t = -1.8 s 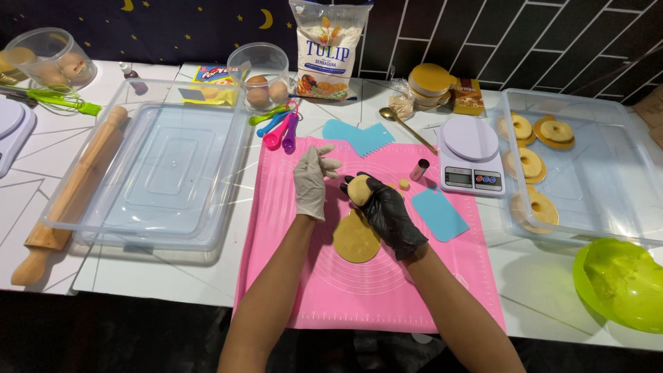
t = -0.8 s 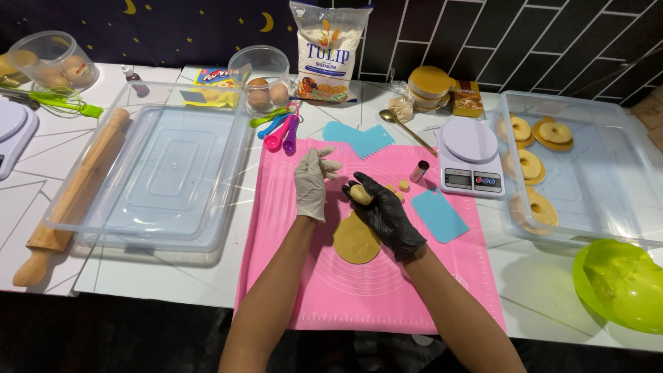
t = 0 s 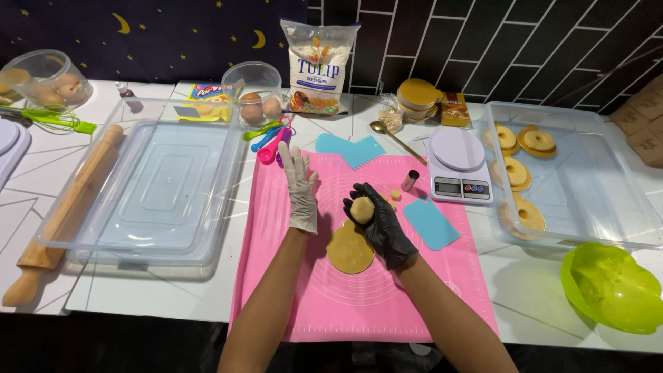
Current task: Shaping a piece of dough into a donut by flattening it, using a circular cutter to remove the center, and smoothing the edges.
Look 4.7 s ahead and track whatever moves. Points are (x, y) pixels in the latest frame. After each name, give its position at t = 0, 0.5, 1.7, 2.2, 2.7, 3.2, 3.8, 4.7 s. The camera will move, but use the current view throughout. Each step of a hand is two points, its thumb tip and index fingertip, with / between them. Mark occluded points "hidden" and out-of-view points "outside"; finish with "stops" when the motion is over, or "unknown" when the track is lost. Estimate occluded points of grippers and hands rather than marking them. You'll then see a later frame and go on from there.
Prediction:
pale yellow dough ball: (363, 209) (360, 213) (349, 215) (356, 215) (353, 211) (371, 216) (366, 217) (371, 226)
left hand: (302, 162)/(280, 145) (284, 162)/(279, 152) (284, 159)/(303, 151) (292, 159)/(307, 155) (281, 157)/(295, 153) (303, 159)/(315, 155) stops
right hand: (363, 187)/(357, 188) (361, 194)/(353, 193) (346, 204)/(341, 194) (356, 194)/(348, 196) (351, 195)/(343, 189) (373, 185)/(358, 208) (370, 185)/(359, 196) (381, 186)/(370, 206)

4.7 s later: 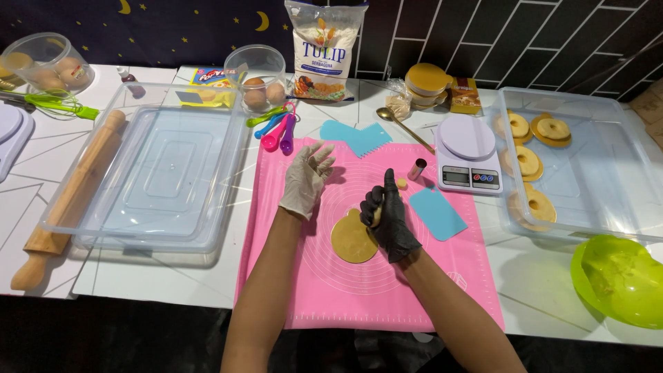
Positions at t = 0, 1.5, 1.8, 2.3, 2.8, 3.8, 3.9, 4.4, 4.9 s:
pale yellow dough ball: (376, 214) (375, 216) (362, 198) (372, 194) (368, 192) (377, 211) (374, 201) stops
right hand: (387, 174)/(375, 195) (393, 175)/(384, 198) (368, 178)/(362, 175) (383, 168)/(366, 171) (367, 179)/(365, 172) (380, 170)/(372, 190) (379, 170)/(368, 183) (382, 168)/(372, 177) (381, 170)/(368, 174)

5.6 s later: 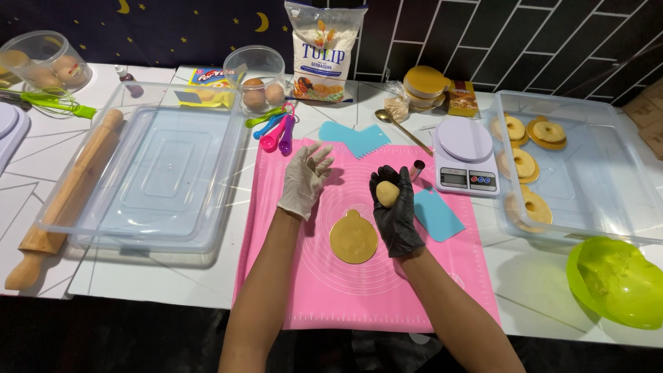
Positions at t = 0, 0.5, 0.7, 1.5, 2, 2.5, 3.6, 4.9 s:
pale yellow dough ball: (386, 193) (374, 194) (378, 204) (371, 184) (370, 184) stops
right hand: (404, 169)/(389, 170) (383, 169)/(370, 173) (387, 169)/(379, 185) (382, 172)/(372, 168) (378, 171)/(371, 169) (375, 171)/(365, 170) stops

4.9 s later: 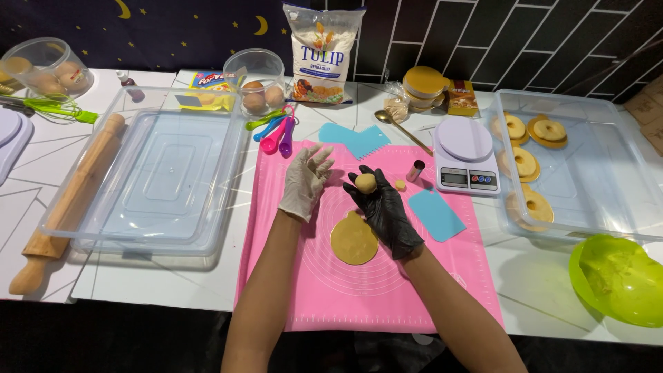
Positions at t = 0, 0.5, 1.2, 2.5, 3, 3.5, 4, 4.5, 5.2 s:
pale yellow dough ball: (366, 183) (364, 190) (375, 187) (376, 207) (376, 210) (363, 195) (377, 208) (374, 197) (369, 194)
right hand: (376, 171)/(363, 169) (373, 175)/(365, 172) (378, 171)/(374, 169) (375, 172)/(376, 190) (375, 174)/(374, 194) (366, 177)/(362, 176) (378, 171)/(376, 191) (381, 169)/(370, 177) (373, 172)/(368, 173)

